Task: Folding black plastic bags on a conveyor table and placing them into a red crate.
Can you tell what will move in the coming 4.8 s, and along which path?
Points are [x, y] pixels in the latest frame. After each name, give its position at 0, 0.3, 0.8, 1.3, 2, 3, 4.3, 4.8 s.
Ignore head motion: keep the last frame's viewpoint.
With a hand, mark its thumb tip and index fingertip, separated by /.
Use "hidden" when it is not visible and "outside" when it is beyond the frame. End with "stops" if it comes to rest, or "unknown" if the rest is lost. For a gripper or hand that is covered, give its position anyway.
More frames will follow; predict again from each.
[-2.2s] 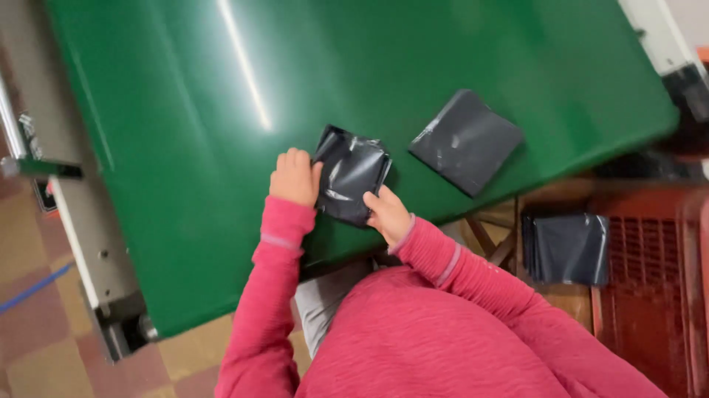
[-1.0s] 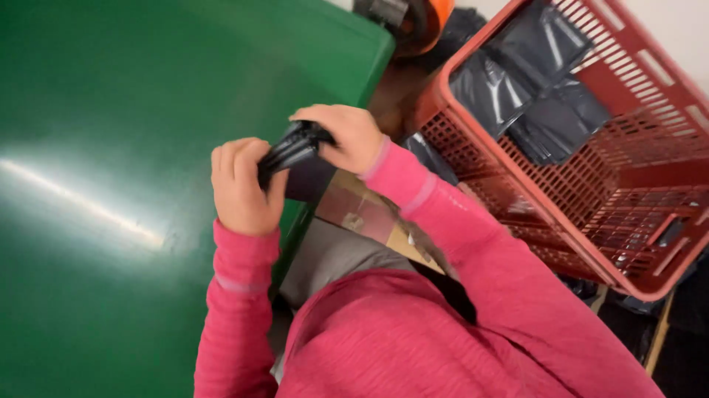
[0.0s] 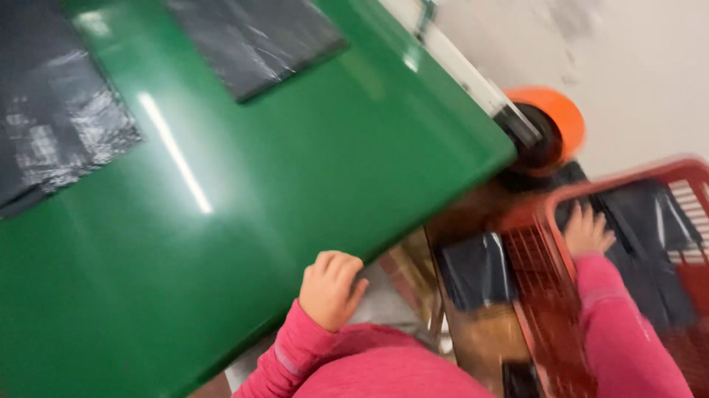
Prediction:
black plastic bag: [255, 35] [255, 35] [311, 167] [300, 178] [303, 173] [357, 186] [366, 196] [366, 196]
black plastic bag: [53, 99] [53, 99] [53, 99] [53, 99] [53, 99] [53, 99] [92, 325] [45, 382]
left hand: [362, 276]/[358, 257] [351, 272]/[341, 240] [339, 267]/[338, 255] [217, 169]/[219, 164] [247, 163]/[217, 148] [343, 194]/[329, 164] [263, 281]/[234, 264] outside
right hand: [556, 219]/[579, 196] [580, 205]/[590, 202] [427, 235]/[410, 209] [342, 110]/[343, 97] [314, 112]/[310, 90] [323, 189]/[327, 157] [350, 268]/[359, 242] [227, 371]/[178, 365]

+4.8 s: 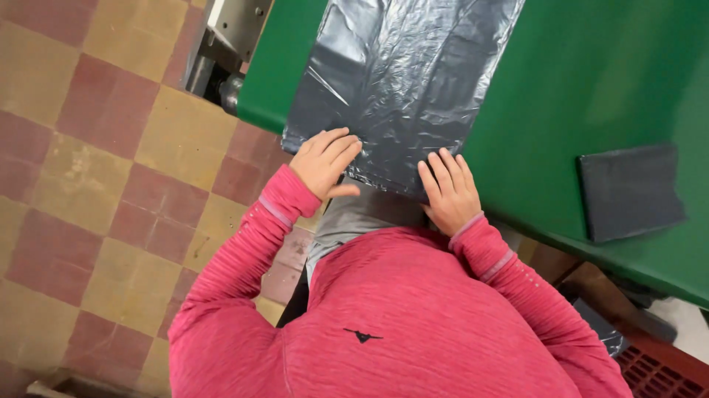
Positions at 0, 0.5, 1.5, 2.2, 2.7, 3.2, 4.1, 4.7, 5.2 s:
black plastic bag: [631, 191] [631, 191] [631, 191] [631, 191] [631, 191] [631, 191] [664, 219] [671, 249] outside
black plastic bag: [401, 77] [411, 79] [435, 74] [444, 87] [448, 105] [497, 127] [708, 225] outside outside
left hand: [357, 189]/[359, 143] [343, 172]/[348, 155] outside [368, 17]/[386, 22] [388, 139]/[386, 137] [493, 94]/[480, 90] outside/[703, 179] outside outside
right hand: [424, 202]/[423, 163] [426, 187]/[423, 172] [505, 2]/outside [515, 116]/[516, 104] [443, 163]/[444, 130] [534, 154]/[530, 137] outside outside outside

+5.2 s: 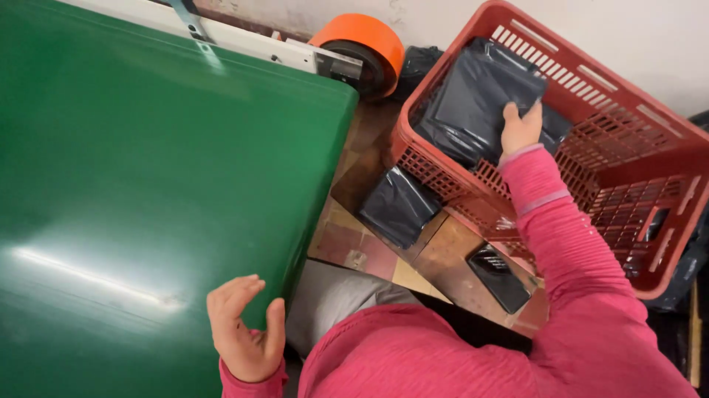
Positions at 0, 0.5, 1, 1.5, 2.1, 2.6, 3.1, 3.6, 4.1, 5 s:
black plastic bag: [485, 94] [447, 118] [398, 191] [398, 191] [398, 191] hidden hidden hidden hidden hidden
black plastic bag: hidden outside outside [147, 308] [185, 289] [179, 289] [187, 303] [219, 281] [246, 299] [265, 285]
left hand: [277, 296]/[257, 284] [281, 351]/[267, 342] [283, 359]/[242, 348] [267, 370]/[254, 372] [74, 365]/[83, 364] [72, 356]/[54, 369] [115, 375]/[146, 322] [195, 301]/[157, 295] [273, 377]/[266, 374] outside
right hand: [507, 102]/[519, 85] [429, 134]/[432, 101] [387, 150]/[388, 127] [309, 264]/[273, 263] [121, 250]/[113, 240] [125, 240]/[103, 228] [169, 271]/[159, 274] [180, 318]/[153, 294] [277, 365]/[242, 358] outside/[265, 389]

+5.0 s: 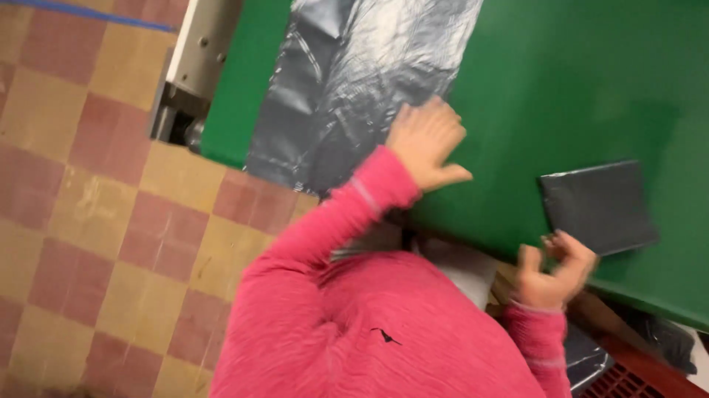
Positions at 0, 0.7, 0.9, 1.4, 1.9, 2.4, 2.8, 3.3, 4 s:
black plastic bag: [360, 83] [294, 100] [296, 89] [340, 91] [378, 50] [391, 29] [396, 72] [399, 109] [451, 129]
left hand: [465, 175]/[454, 131] [275, 181]/[276, 177] [279, 189]/[279, 176] [271, 177]/[271, 162] outside [359, 5]/[363, 9] [303, 32]/[324, 40] [339, 155]/[332, 150] [424, 101]/[408, 93]
right hand: [529, 247]/[562, 236] [351, 214]/[351, 173] [352, 209]/[349, 178] [431, 206]/[431, 195] [438, 2]/outside [435, 7]/outside [439, 120]/[439, 110] [364, 163]/[358, 135] [447, 151]/[441, 145]

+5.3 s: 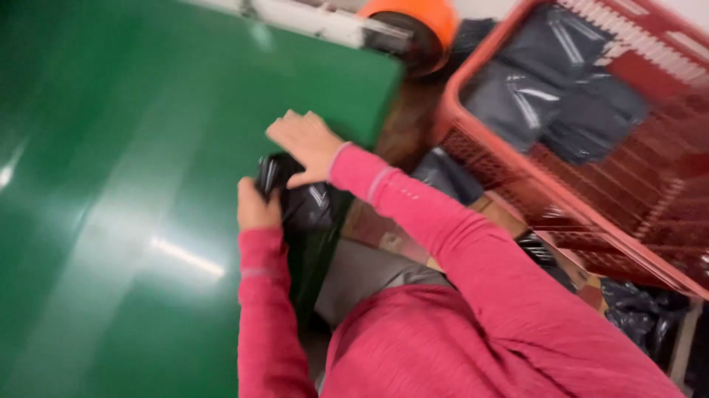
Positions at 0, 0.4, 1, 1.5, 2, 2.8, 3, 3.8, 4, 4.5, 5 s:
black plastic bag: [299, 199] [443, 122] [620, 97] hidden hidden hidden hidden hidden hidden hidden hidden
black plastic bag: [294, 193] [527, 85] [632, 79] [627, 130] hidden hidden hidden hidden hidden hidden hidden
black plastic bag: hidden hidden [250, 63] [250, 63] [286, 234] [290, 212] [286, 209] [311, 234] [314, 225] [318, 249] [325, 234]
left hand: [276, 189]/[259, 182] [452, 151]/[447, 135] [380, 246]/[369, 239] [383, 263]/[361, 241] [320, 325]/[307, 309] [203, 246]/[196, 250] [226, 237]/[211, 229] [269, 259]/[239, 259] [305, 231]/[273, 222] [329, 307]/[296, 287] [290, 253]/[311, 263]
right hand: [293, 184]/[273, 128] [528, 97]/[531, 66] [666, 81]/[686, 78] [447, 224]/[430, 193] [398, 190]/[380, 187] [250, 165]/[234, 148] [255, 163]/[246, 152] [346, 211]/[342, 214] [342, 225]/[335, 219] [339, 246]/[320, 214] [356, 254]/[345, 249]

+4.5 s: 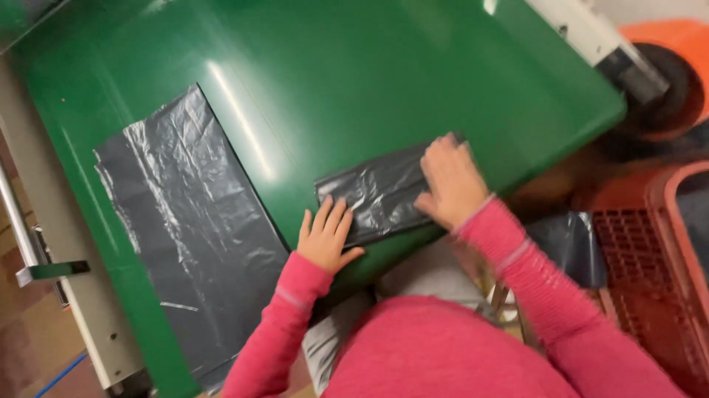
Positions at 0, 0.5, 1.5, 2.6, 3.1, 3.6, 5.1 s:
black plastic bag: [390, 190] [398, 182] [383, 190] [383, 190] [383, 190] [383, 190] [419, 173]
black plastic bag: [194, 232] [194, 232] [214, 253] [260, 215] [269, 223] [258, 247] [392, 183]
left hand: [363, 247]/[346, 208] [356, 175]/[366, 198] [185, 388]/[175, 374] [120, 241]/[116, 237] [145, 223]/[129, 223] [119, 307]/[157, 279] [333, 212]/[330, 206]
right hand: [414, 201]/[420, 159] [415, 219]/[407, 208] [270, 354]/[238, 329] [227, 168]/[227, 160] [240, 174]/[236, 158] [270, 260]/[254, 264] [407, 199]/[431, 174]

